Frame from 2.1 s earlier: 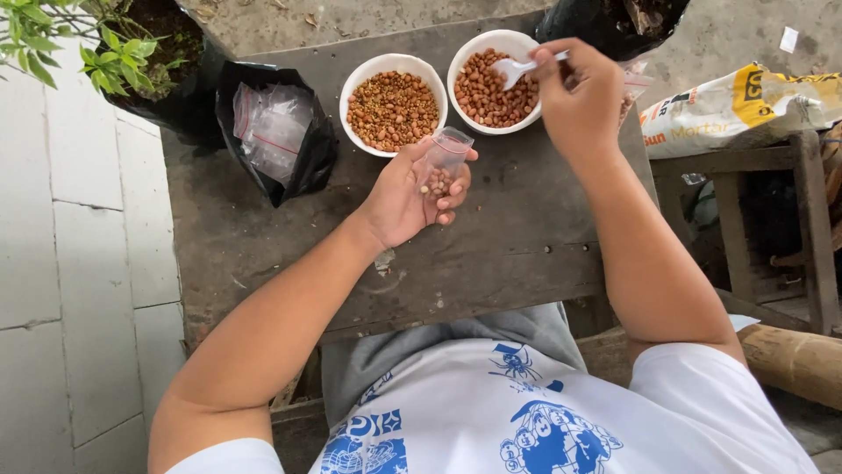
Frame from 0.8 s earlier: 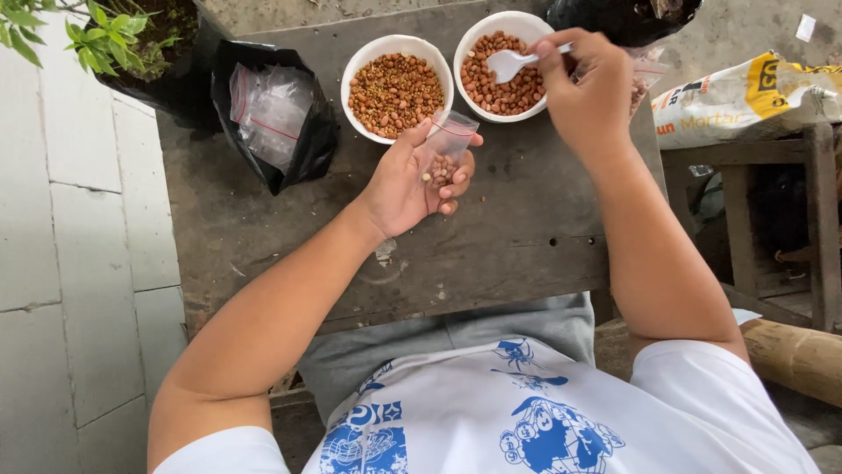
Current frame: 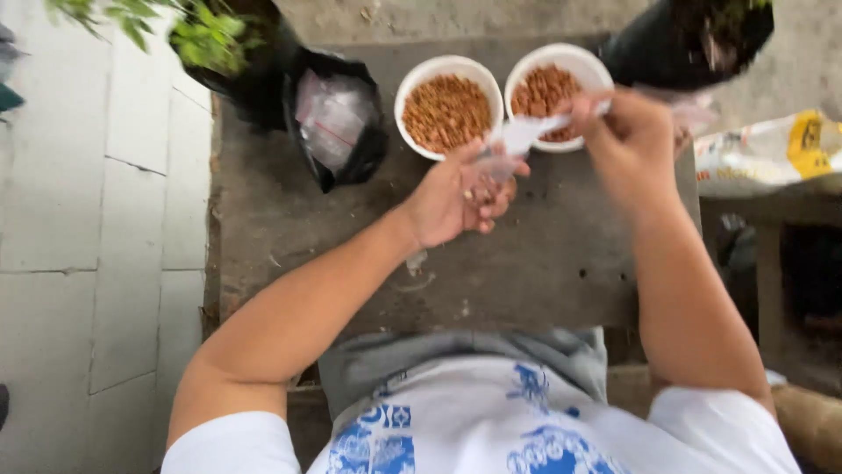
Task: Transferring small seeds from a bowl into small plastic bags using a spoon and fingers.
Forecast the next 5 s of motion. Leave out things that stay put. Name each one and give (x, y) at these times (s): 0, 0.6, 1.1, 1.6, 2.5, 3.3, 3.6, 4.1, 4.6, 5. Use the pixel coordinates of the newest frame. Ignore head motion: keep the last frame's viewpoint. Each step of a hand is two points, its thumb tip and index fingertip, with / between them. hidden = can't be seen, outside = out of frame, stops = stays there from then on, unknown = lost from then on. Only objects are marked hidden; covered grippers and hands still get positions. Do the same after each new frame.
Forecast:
white plastic spoon: (542, 125) (579, 95) (590, 87) (602, 84) (588, 88) (529, 145) (521, 156) (587, 88) (583, 93) (596, 85)
right hand: (573, 105)/(565, 114) (625, 73)/(603, 83) (624, 67)/(604, 80) (640, 61)/(617, 77) (615, 69)/(600, 79) (554, 124)/(540, 134) (548, 142)/(535, 131) (627, 66)/(603, 72) (609, 73)/(593, 83) (635, 65)/(609, 76)

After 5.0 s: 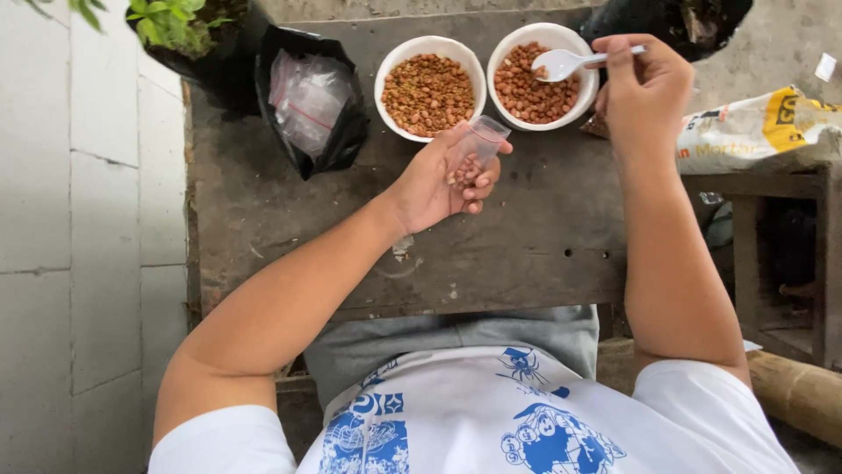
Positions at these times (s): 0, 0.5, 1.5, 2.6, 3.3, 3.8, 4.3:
white plastic spoon: (580, 61) (518, 113) (595, 57) (573, 68) (521, 110) (566, 71) (566, 77)
right hand: (619, 38)/(593, 51) (549, 87)/(531, 101) (638, 35)/(611, 42) (605, 42)/(587, 55) (556, 85)/(536, 99) (608, 42)/(587, 55) (579, 59)/(567, 71)

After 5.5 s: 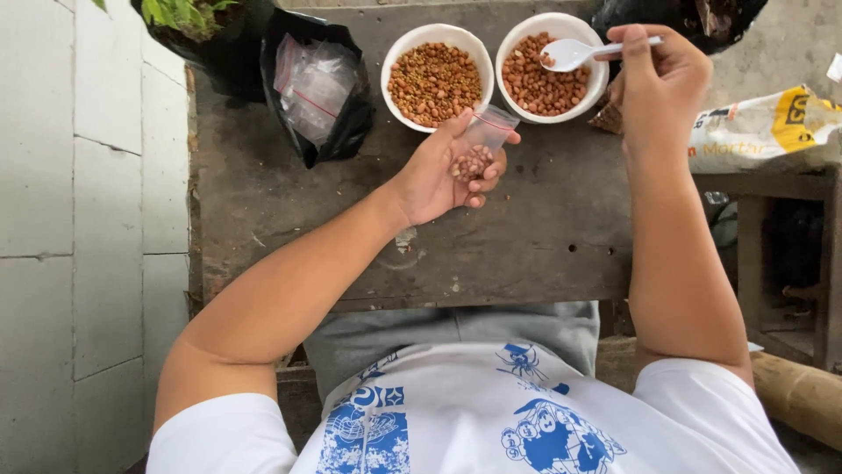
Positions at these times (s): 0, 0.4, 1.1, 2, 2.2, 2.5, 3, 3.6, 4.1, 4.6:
white plastic spoon: (592, 51) (537, 94) (527, 116) (568, 71) (580, 63) (593, 54) (589, 51) (518, 120) (544, 86) (562, 72)
right hand: (635, 25)/(608, 39) (570, 66)/(552, 77) (559, 88)/(540, 99) (579, 56)/(567, 62) (600, 41)/(587, 52) (623, 30)/(604, 45) (631, 23)/(607, 41) (546, 97)/(525, 93) (584, 68)/(564, 65) (581, 51)/(566, 62)

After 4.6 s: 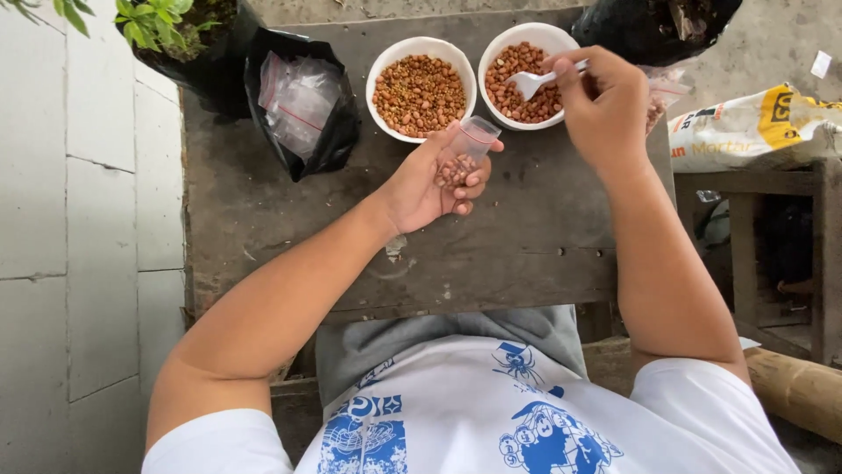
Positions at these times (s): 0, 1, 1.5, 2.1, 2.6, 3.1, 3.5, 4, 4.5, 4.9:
white plastic spoon: (543, 79) (562, 67) (521, 98) (598, 51) (573, 70) (584, 59) (585, 57) (514, 103) (558, 65) (546, 78)
right hand: (560, 58)/(547, 68) (588, 42)/(577, 48) (557, 71)/(540, 77) (650, 25)/(625, 31) (603, 43)/(583, 58) (618, 32)/(599, 51) (628, 27)/(605, 48) (551, 73)/(531, 92) (603, 36)/(574, 51) (561, 57)/(549, 73)

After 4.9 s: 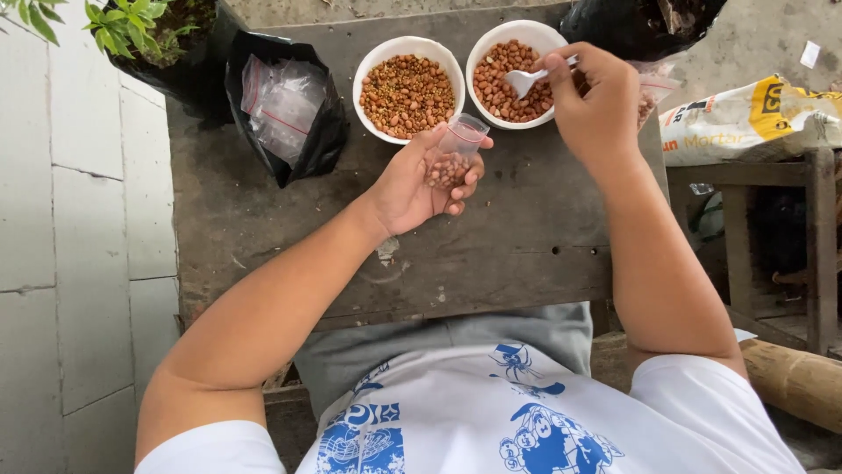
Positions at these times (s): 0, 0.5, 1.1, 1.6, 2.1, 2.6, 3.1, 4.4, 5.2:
white plastic spoon: (535, 76) (547, 66) (552, 62) (530, 77) (494, 113) (534, 85) (564, 57) (493, 119) (540, 73)
left hand: (447, 126)/(490, 149) (448, 126)/(490, 150) (450, 126)/(490, 150) (450, 127)/(491, 150) (445, 126)/(490, 147) (445, 123)/(489, 147) (447, 124)/(489, 147) (444, 118)/(468, 160) (451, 129)/(486, 150)
right hand: (549, 54)/(538, 71) (574, 42)/(560, 54) (585, 34)/(565, 47) (575, 45)/(552, 67) (528, 95)/(503, 93) (547, 62)/(536, 78) (602, 29)/(580, 45) (519, 90)/(500, 92) (556, 52)/(548, 67)

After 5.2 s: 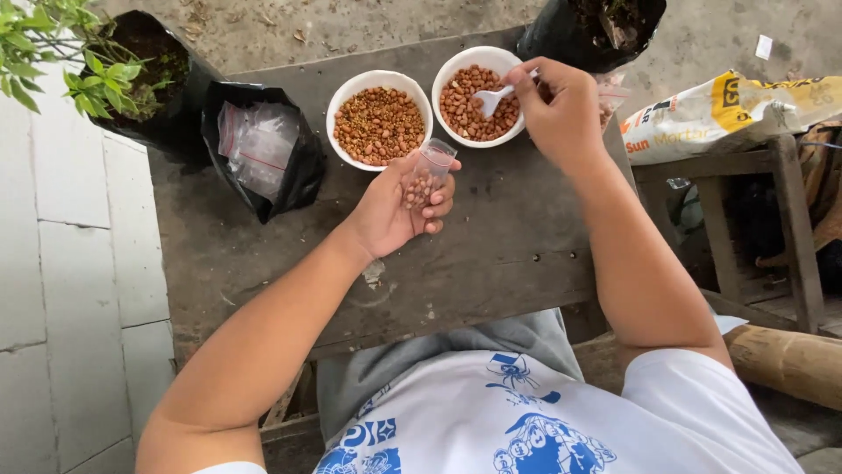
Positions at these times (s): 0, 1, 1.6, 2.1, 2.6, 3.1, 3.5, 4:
white plastic spoon: (501, 93) (468, 128) (497, 92) (504, 91) (518, 78) (467, 134) (458, 146) (453, 149)
left hand: (422, 153)/(457, 170) (422, 151)/(460, 169) (420, 153)/(456, 171) (421, 154)/(457, 173) (420, 153)/(457, 171) (414, 146)/(442, 184) (407, 143)/(461, 171) (410, 144)/(455, 175)
right hand: (513, 74)/(507, 88) (493, 99)/(478, 113) (539, 65)/(512, 79) (527, 62)/(514, 75) (553, 48)/(534, 65) (493, 97)/(482, 111) (479, 111)/(466, 125) (471, 130)/(455, 122)

